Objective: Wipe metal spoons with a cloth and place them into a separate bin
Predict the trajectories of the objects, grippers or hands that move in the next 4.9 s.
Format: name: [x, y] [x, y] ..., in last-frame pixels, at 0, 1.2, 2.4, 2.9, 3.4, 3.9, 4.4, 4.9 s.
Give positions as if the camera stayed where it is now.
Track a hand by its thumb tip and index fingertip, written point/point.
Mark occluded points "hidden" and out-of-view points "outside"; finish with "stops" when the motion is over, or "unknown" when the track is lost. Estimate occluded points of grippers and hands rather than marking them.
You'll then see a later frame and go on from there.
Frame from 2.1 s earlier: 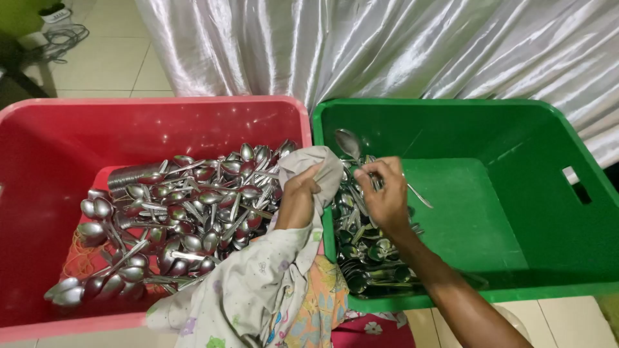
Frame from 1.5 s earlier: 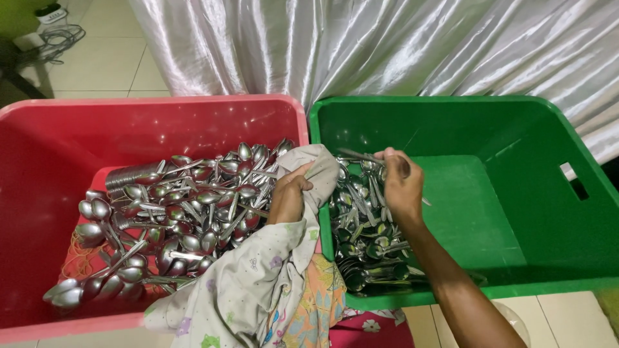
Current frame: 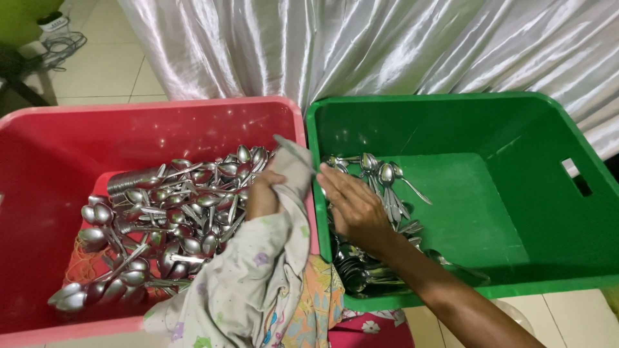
white floral cloth: [253, 266] [251, 268] [251, 270] [249, 269] [253, 267] [253, 271] [252, 273] [247, 281]
metal spoon: [315, 172] [326, 161] [321, 136] hidden hidden hidden hidden hidden
metal spoon: hidden hidden hidden hidden hidden [388, 161] [358, 166] [341, 175]
left hand: [287, 176]/[290, 161] [310, 194]/[319, 163] [301, 186]/[306, 160] [305, 193]/[313, 167] [299, 191]/[306, 163] stops
right hand: [337, 194]/[319, 176] [341, 176]/[340, 194] [343, 144]/[336, 143] [344, 150]/[344, 157] [365, 217]/[369, 219] [419, 139]/[415, 146] [366, 169]/[352, 158] [346, 175]/[328, 184]

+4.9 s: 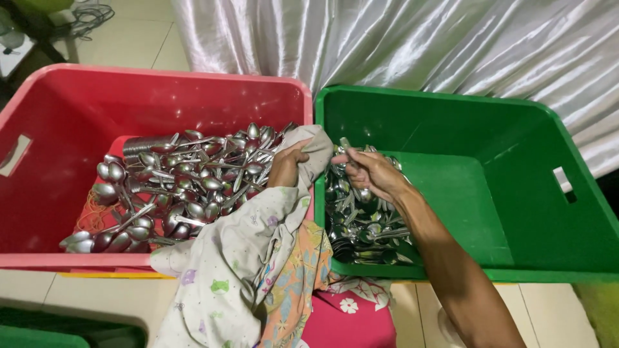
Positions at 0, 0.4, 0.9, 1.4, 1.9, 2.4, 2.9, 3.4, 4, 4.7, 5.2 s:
white floral cloth: [250, 240] [257, 234] [256, 232] [253, 229] [260, 224] [259, 227] stops
metal spoon: [346, 152] [332, 163] [342, 144] [327, 147] [330, 144] [330, 146] [352, 136] [347, 157] [336, 158] [334, 158] [341, 152]
left hand: [306, 158]/[315, 139] [324, 153]/[320, 141] [301, 143]/[304, 139] [304, 138]/[304, 135] [322, 133]/[322, 127] [303, 143]/[303, 138] [309, 139]/[316, 134] [312, 151]/[318, 149] [294, 142]/[298, 133] [307, 152]/[311, 138] [301, 151]/[303, 141]
right hand: [351, 152]/[334, 160] [341, 161]/[331, 173] [352, 155]/[337, 149] [335, 160]/[324, 137] [343, 159]/[333, 137] [343, 159]/[332, 137] [355, 144]/[345, 144] [350, 147]/[345, 144] [338, 163]/[326, 153] [332, 162]/[320, 154] [339, 154]/[344, 159]

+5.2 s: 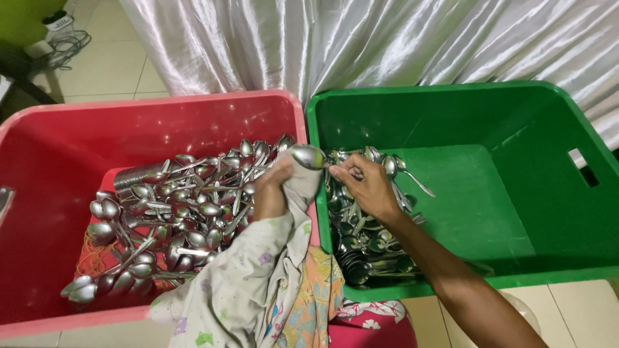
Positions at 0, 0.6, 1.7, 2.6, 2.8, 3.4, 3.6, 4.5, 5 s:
white floral cloth: [253, 261] [256, 262] [254, 265] [251, 278] [254, 272] [256, 269] stops
metal spoon: hidden hidden hidden hidden hidden hidden [373, 179] [325, 167] [333, 165]
left hand: [293, 172]/[294, 160] [295, 175]/[296, 158] [290, 174]/[292, 157] [314, 188]/[326, 173] [309, 185]/[321, 166] [302, 181]/[309, 165] [297, 177]/[303, 163] [292, 171]/[293, 157] [295, 176]/[298, 161]
right hand: [334, 170]/[340, 175] [349, 164]/[335, 150] [349, 168]/[344, 156] [296, 121]/[293, 114] [357, 160]/[364, 170] [367, 198]/[372, 202] [378, 185]/[380, 185] [352, 179]/[328, 163] [354, 176]/[333, 161]

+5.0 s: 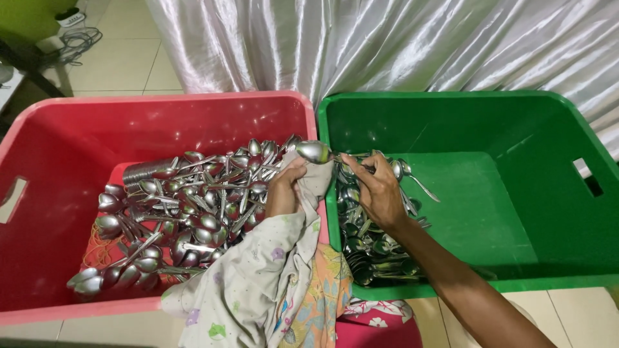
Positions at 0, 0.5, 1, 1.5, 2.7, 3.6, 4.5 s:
metal spoon: [341, 159] [343, 162] [350, 155] [336, 162] [354, 176] [327, 161] [326, 158]
left hand: [303, 169]/[306, 155] [309, 170]/[314, 155] [288, 169]/[291, 156] [324, 175]/[328, 155] [346, 195]/[350, 187] [324, 181]/[326, 172] [288, 162]/[283, 149]
right hand: [361, 171]/[341, 155] [360, 171]/[343, 159] [365, 168]/[355, 160] [345, 173]/[341, 190] [363, 155]/[360, 159] [346, 178]/[338, 173] [355, 178]/[346, 177]

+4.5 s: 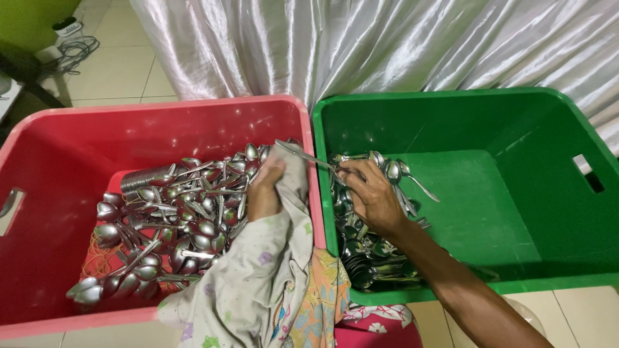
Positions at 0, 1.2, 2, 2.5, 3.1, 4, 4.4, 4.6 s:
white floral cloth: [257, 263] [258, 267] [255, 277] [257, 268] [260, 269] [261, 268] [259, 269] [256, 268]
metal spoon: [321, 162] [348, 149] hidden hidden hidden hidden hidden hidden
metal spoon: [419, 184] [419, 184] [419, 184] [419, 184] [408, 172] [296, 186] [314, 184] [326, 186]
left hand: [283, 167]/[278, 155] [290, 175]/[290, 163] [306, 183]/[306, 170] [306, 185]/[308, 174] [309, 184]/[309, 172] [306, 178]/[306, 167] [303, 178]/[300, 165] [290, 177]/[290, 165]
right hand: [350, 182]/[342, 182] [374, 160]/[368, 157] [374, 150]/[376, 153] [420, 194]/[429, 190] [415, 197]/[423, 195] [343, 175]/[337, 174] stops

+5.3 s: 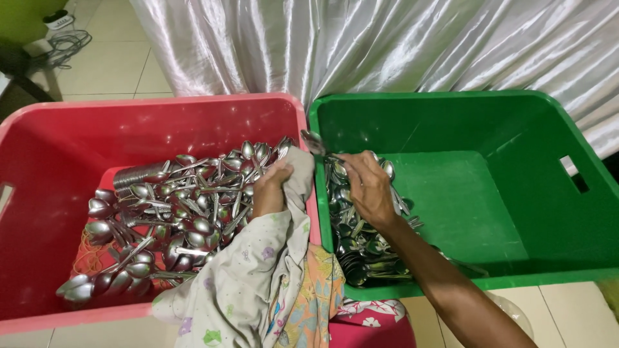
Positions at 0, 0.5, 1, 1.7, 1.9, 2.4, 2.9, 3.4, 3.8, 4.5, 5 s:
metal spoon: [337, 159] [330, 171] [338, 168] [333, 169] [332, 157] [334, 166] [342, 171] [354, 143] [321, 157] [300, 157] [322, 164]
left hand: [294, 170]/[292, 157] [281, 165]/[280, 150] [274, 168]/[273, 153] [277, 170]/[275, 155] [283, 171]/[281, 155] [313, 180]/[319, 160] [320, 183]/[334, 168] [315, 182]/[325, 164] [324, 191]/[332, 170] [299, 180]/[302, 166] [260, 164]/[261, 147]
right hand: [349, 163]/[337, 158] [339, 174]/[327, 166] [345, 171]/[336, 166] [336, 174]/[332, 169] [348, 171]/[333, 157] [337, 176]/[332, 166] [342, 175]/[339, 164] [362, 167]/[359, 152] [345, 169]/[331, 153] [338, 176]/[320, 151] [358, 169]/[343, 157]

